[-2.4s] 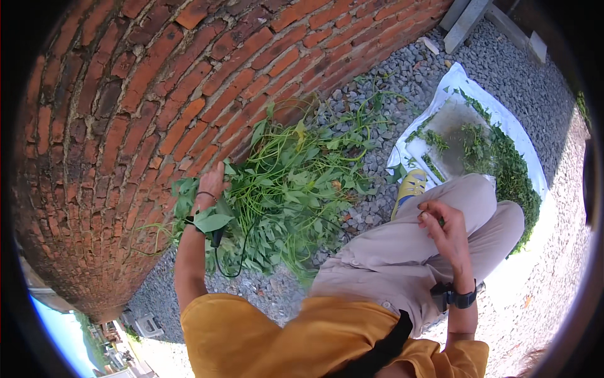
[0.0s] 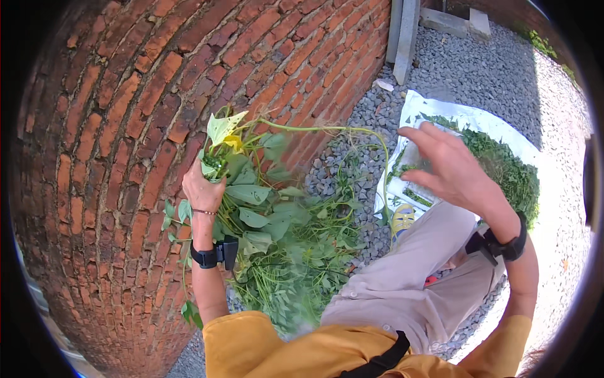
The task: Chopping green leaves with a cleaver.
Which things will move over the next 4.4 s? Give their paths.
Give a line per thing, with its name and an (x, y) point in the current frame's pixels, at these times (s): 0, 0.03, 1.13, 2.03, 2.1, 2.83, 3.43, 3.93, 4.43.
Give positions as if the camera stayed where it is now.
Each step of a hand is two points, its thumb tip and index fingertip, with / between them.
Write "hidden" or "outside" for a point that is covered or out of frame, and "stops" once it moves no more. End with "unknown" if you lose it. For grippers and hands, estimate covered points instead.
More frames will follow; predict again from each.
bunch of green leafy vines: (243, 194) (247, 191) (304, 221) (257, 201) (263, 202) (329, 202) (340, 187) (345, 173) (346, 182)
left hand: (219, 173)/(205, 160) (228, 172)/(214, 158) (323, 221)/(302, 184) (246, 184)/(236, 166) (253, 185)/(244, 166) (344, 195)/(351, 173) (350, 182)/(346, 174) (359, 160)/(357, 150) (361, 168)/(356, 158)
right hand: (428, 175)/(425, 134) (393, 180)/(384, 130) (320, 190)/(310, 186) (338, 320)/(310, 291) (337, 322)/(310, 292) (476, 158)/(470, 158) (470, 241)/(467, 246) (458, 226)/(455, 229) (457, 231)/(454, 232)

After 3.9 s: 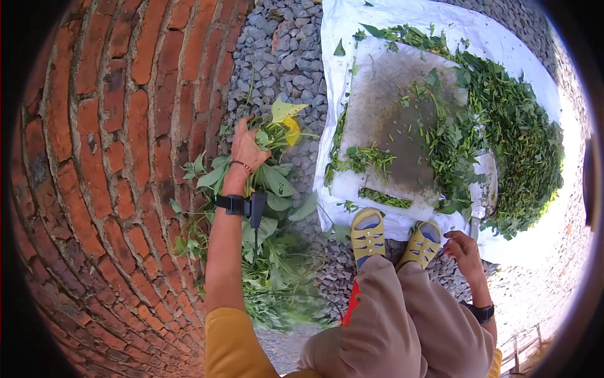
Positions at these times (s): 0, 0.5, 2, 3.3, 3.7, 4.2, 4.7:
bunch of green leafy vines: (257, 184) (265, 197) (328, 160) (330, 146) stops
steel cleaver: (483, 189) (483, 189) (492, 188) (422, 119) (447, 158) (446, 116) (422, 139)
left hand: (270, 150)/(262, 131) (279, 161)/(267, 142) (408, 155)/(415, 141) (408, 155)/(411, 142) (408, 154)/(410, 140) (408, 153)/(411, 140) (408, 149)/(409, 139)
right hand: (451, 242)/(447, 238) (449, 246)/(446, 241) (486, 231)/(487, 229) (434, 160)/(444, 165) (454, 209)/(461, 213) (454, 166)/(461, 171) (429, 186)/(443, 190)

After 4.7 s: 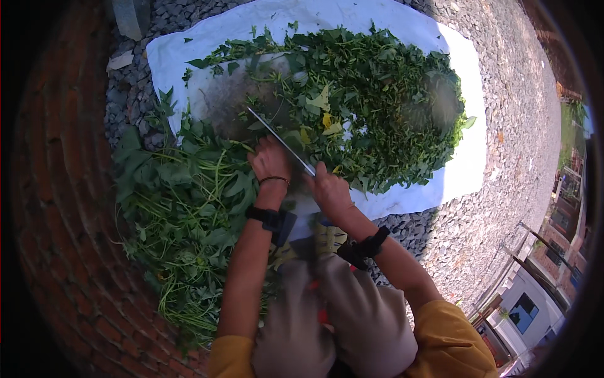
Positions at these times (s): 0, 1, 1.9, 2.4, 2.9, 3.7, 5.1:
steel cleaver: (280, 140) (298, 150) (311, 132) (294, 127) (272, 126) (269, 108) (284, 127)
left hand: (276, 153)/(271, 145) (268, 176)/(266, 158) (279, 165)/(268, 148) (278, 166)/(267, 147) (280, 169)/(269, 147) (280, 169)/(271, 148) (279, 170)/(250, 140)
right hand: (303, 181)/(319, 177) (329, 192)/(333, 178) (336, 179)/(340, 166) (316, 164)/(320, 159) (302, 149)/(308, 144) (306, 152)/(312, 147) (303, 164)/(308, 159)

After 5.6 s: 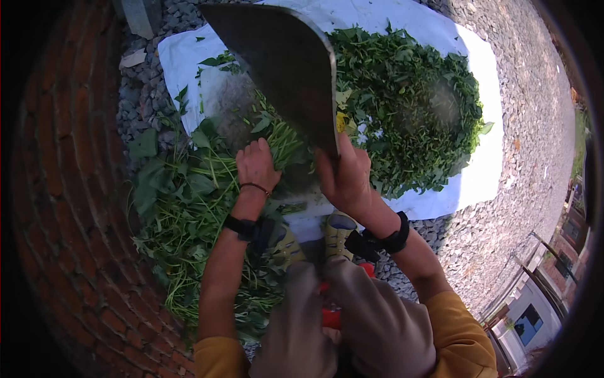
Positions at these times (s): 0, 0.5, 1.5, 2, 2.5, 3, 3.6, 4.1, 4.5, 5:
bunch of green leafy vines: (210, 189) (206, 192) (211, 192) (213, 196) (213, 199) (211, 196) (211, 193) (212, 197) stops
steel cleaver: (288, 71) (271, 82) (354, 48) (292, 78) (304, 68) (311, 115) (301, 118) (283, 46) (280, 95) (290, 92)
left hand: (275, 170)/(264, 149) (276, 167)/(269, 150) (284, 152)/(267, 141) (291, 151)/(268, 140) (291, 152)/(267, 141) (285, 150)/(261, 136) (301, 156)/(284, 128) (293, 166)/(280, 143) stops
right hand: (318, 157)/(326, 152) (305, 148)/(312, 140) (342, 140)/(349, 134) (322, 145)/(331, 140) (316, 147)/(324, 140) (332, 153)/(338, 150) (331, 150)/(335, 145) (328, 143)/(341, 137) (326, 147)/(336, 140) (330, 150)/(339, 145)

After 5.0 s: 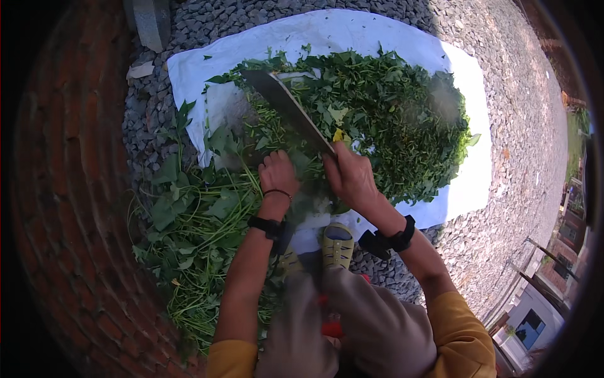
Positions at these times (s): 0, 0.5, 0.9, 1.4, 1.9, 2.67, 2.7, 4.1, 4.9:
steel cleaver: (291, 111) (315, 101) (305, 123) (294, 145) (280, 114) (380, 57) (376, 60) (298, 136) (372, 125)
left hand: (292, 179)/(281, 161) (292, 175)/(278, 162) (292, 176)/(275, 162) (288, 180)/(267, 159) (283, 185)/(271, 167) (295, 158)/(281, 144) (295, 158)/(281, 144) (294, 163)/(278, 148) (294, 166)/(272, 146)
right hand: (326, 164)/(335, 160) (333, 170)/(338, 166) (326, 173)/(334, 170) (316, 178)/(321, 173) (310, 167)/(317, 161) (355, 143)/(358, 138) (349, 144)/(353, 139) (322, 168)/(327, 165) (380, 163)/(389, 159)

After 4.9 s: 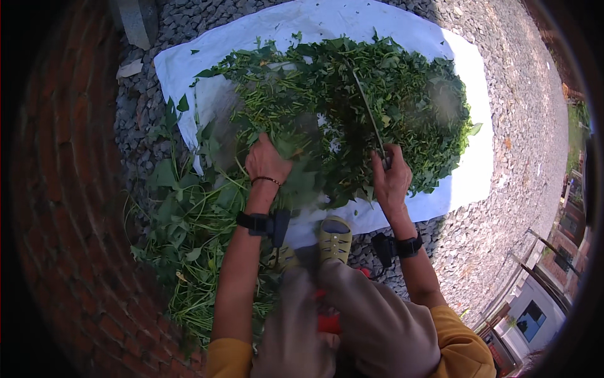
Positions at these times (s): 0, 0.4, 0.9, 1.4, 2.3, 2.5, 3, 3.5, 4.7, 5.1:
bunch of green leafy vines: (211, 203) (197, 226) (119, 319) hidden outside hidden outside outside (220, 374) (216, 372)
steel cleaver: (367, 113) (376, 145) (382, 191) stops
left hand: (288, 159)/(265, 138) (189, 186)/(164, 167) unknown
right hand: (377, 154)/(386, 149) (402, 183)/(410, 167) (474, 322)/(486, 302) outside outside/(216, 360) outside/(191, 376) outside/(183, 368) outside (213, 314)/(153, 300) (216, 295)/(199, 279)

